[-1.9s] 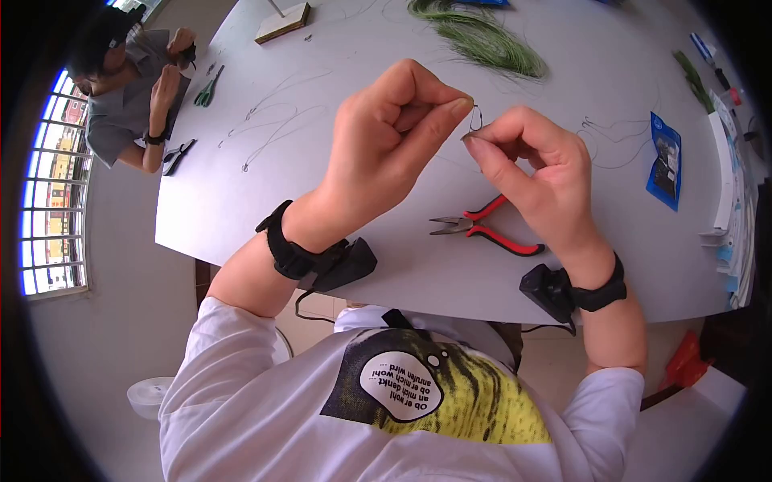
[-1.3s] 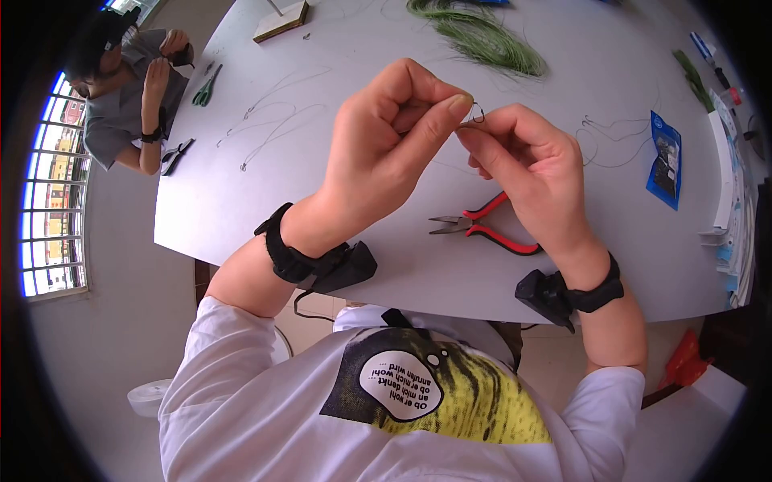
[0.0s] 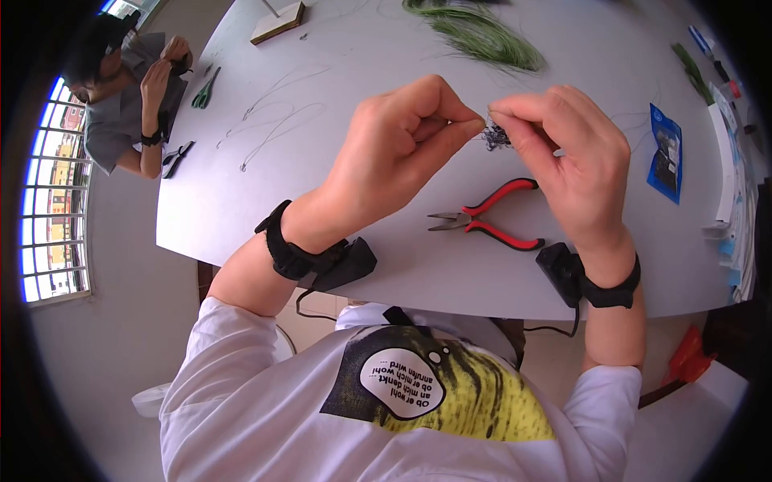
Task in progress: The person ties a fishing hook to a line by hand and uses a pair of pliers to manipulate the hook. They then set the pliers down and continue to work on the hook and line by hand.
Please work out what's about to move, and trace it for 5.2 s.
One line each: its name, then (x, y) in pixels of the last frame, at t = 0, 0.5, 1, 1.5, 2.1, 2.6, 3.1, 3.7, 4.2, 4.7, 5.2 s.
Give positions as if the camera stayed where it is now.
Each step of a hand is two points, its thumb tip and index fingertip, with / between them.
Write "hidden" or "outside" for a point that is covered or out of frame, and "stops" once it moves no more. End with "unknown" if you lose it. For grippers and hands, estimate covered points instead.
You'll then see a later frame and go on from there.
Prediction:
fishing hook with green line: (486, 120) (487, 120) (473, 114) (487, 124) (481, 119) (478, 124) (492, 135) (474, 117) (492, 135) (490, 136) (476, 119)
left hand: (468, 132)/(453, 131) (464, 131)/(458, 128) (449, 112)/(448, 108) (466, 133)/(453, 135) (456, 123)/(453, 121) (463, 127)/(453, 123) unknown
right hand: (508, 121)/(512, 112) (494, 112)/(497, 115) (466, 146)/(478, 153) (507, 114)/(513, 114) (468, 124)/(474, 133) (488, 137)/(494, 141) (502, 105)/(507, 110) (465, 154)/(474, 157) (506, 111)/(512, 114) (477, 128)/(469, 132) (469, 144)/(475, 150)

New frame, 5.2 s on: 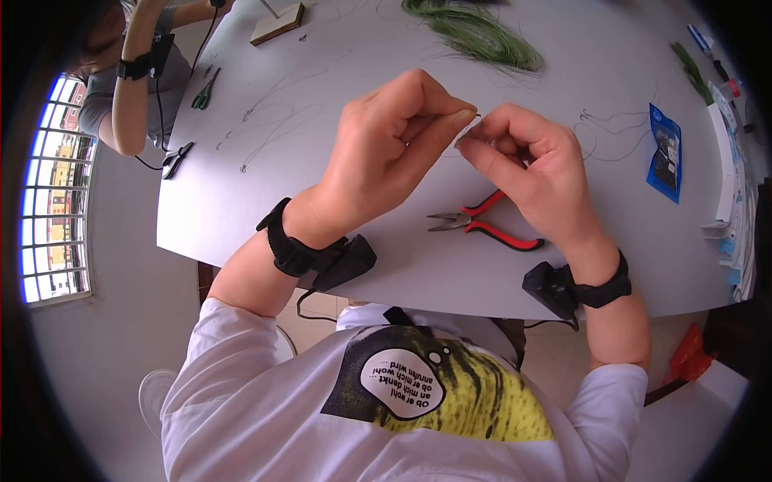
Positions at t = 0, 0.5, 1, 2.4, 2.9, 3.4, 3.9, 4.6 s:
red and black pliers: (482, 221) (482, 221) (482, 221) hidden (478, 219) (512, 122) (514, 111) (514, 115)
fishing hook with green line: (475, 119) (485, 123) (491, 138) (421, 67) (418, 65) (436, 79) (444, 86) (445, 90)
left hand: (454, 119)/(453, 120) (465, 134)/(453, 129) (472, 147)/(458, 142) (401, 56)/(413, 71) (398, 50)/(412, 71) (417, 63)/(424, 81) (430, 76)/(429, 86) (432, 80)/(432, 88)
right hand: (468, 145)/(475, 151) (503, 123)/(508, 125) (492, 107)/(497, 112) (439, 238)/(430, 230) (504, 232)/(496, 188) (518, 145)/(517, 106) (527, 136)/(531, 103) (526, 137)/(530, 105)

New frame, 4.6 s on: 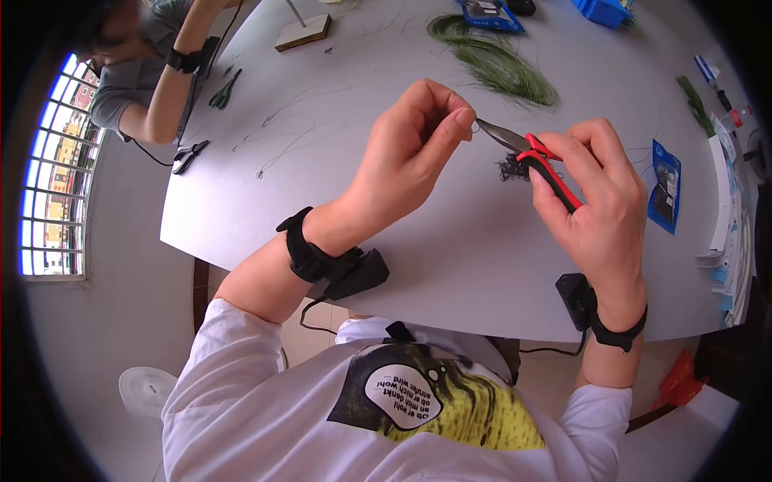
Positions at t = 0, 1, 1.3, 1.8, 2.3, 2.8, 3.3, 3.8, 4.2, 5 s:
red and black pliers: (536, 154) (673, 144) (672, 144) (494, 209) (475, 229) stops
fishing hook with green line: (475, 124) (541, 73) (537, 77) (486, 114) (478, 133) (497, 167) (496, 167) (494, 167) (505, 157) (517, 137)
left hand: (465, 114)/(462, 121) (398, 63)/(397, 71) (403, 72)/(402, 80) (426, 94)/(435, 103) (451, 135)/(458, 127) (468, 172)/(474, 163) (468, 172)/(473, 167) (469, 176)/(467, 172) (467, 165)/(465, 162) (468, 152)/(478, 159)
right hand: (542, 174)/(550, 146) (673, 152)/(679, 150) (670, 150)/(677, 153) (503, 225)/(508, 193) (490, 197)/(502, 168) (507, 173)/(504, 175) (505, 173)/(504, 176) (501, 177)/(510, 177) (541, 160)/(546, 155) (629, 92)/(580, 48)

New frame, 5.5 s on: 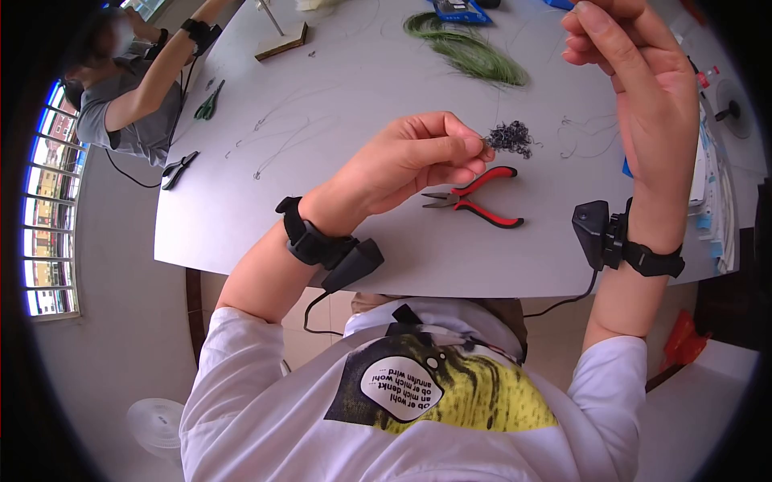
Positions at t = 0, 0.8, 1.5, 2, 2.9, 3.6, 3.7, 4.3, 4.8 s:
fishing hook with green line: (519, 96) (520, 98) (529, 94) (508, 94) (347, 144) (254, 159) (254, 160) (263, 139) (263, 139)
left hand: (468, 139)/(473, 144) (474, 142)/(476, 145) (474, 147)/(494, 148) (474, 101)/(474, 88) (339, 145)/(344, 147) (230, 185)/(229, 181) (227, 185)/(227, 180) (205, 174)/(202, 145) (207, 181)/(199, 150)
right hand: (585, 2)/(573, 1) (584, 19)/(575, 21) (577, 18)/(568, 18) (539, 58)/(520, 46) (453, 129)/(444, 110) (453, 175)/(449, 165) (456, 174)/(450, 164) (460, 173)/(458, 164) (461, 174)/(461, 164)

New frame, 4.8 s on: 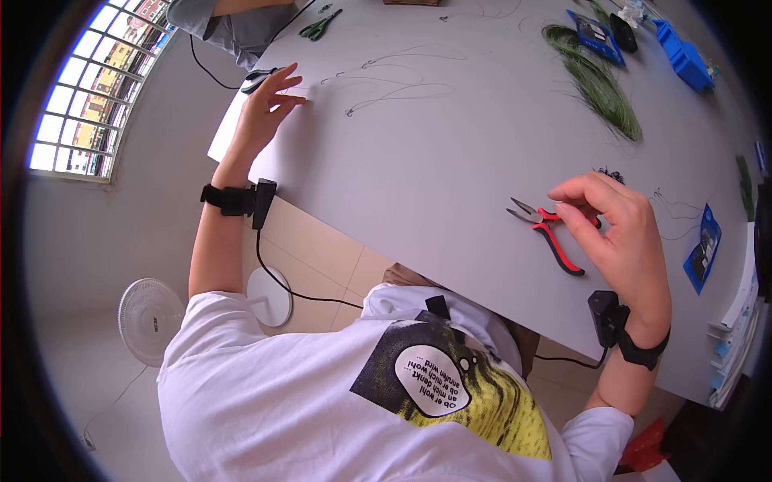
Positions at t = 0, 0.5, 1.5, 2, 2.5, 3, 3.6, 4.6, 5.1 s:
fishing hook with green line: (677, 212) (677, 212) (677, 212) (677, 212) (677, 212) (660, 221) (633, 201) (624, 173) (617, 172)
left hand: (293, 98)/(296, 66) (290, 97)/(296, 63) (288, 99)/(289, 60) (291, 101)/(294, 62) (334, 94)/(354, 65) (602, 185)/(611, 187) (578, 164)/(587, 159) (610, 161)/(609, 163) (603, 174)/(605, 168)
right hand: (566, 207)/(569, 197) (567, 207)/(568, 200) (566, 209)/(570, 200) (571, 210)/(572, 200) (706, 207)/(707, 203) (656, 236)/(658, 232) (635, 210)/(638, 212) (626, 181)/(628, 186) (623, 178)/(622, 182)

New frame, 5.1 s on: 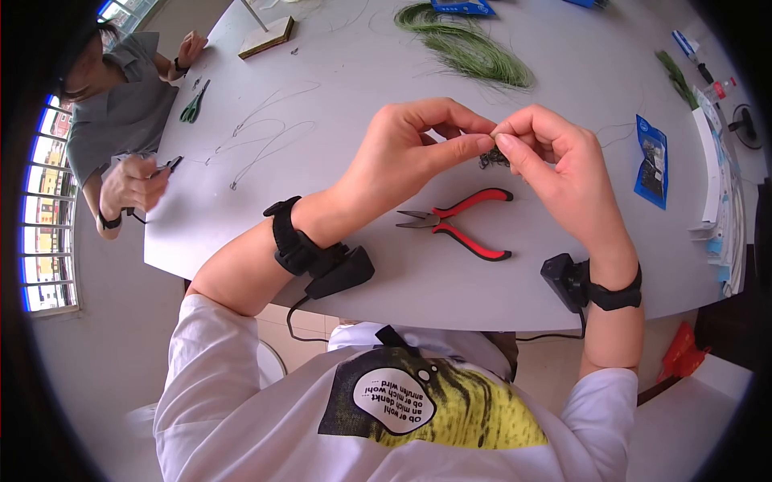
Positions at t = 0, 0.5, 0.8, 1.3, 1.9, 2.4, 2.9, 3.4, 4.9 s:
fishing hook with green line: (495, 136) (519, 146) (504, 139) (502, 146) (500, 140) stops
right hand: (504, 140)/(507, 145) (554, 163)/(565, 163) (541, 163)/(542, 136) (513, 152)/(523, 156) (509, 146)/(518, 150) (509, 139)/(516, 136) (515, 131)/(521, 138) (545, 106)/(521, 129) (512, 146)/(516, 147)

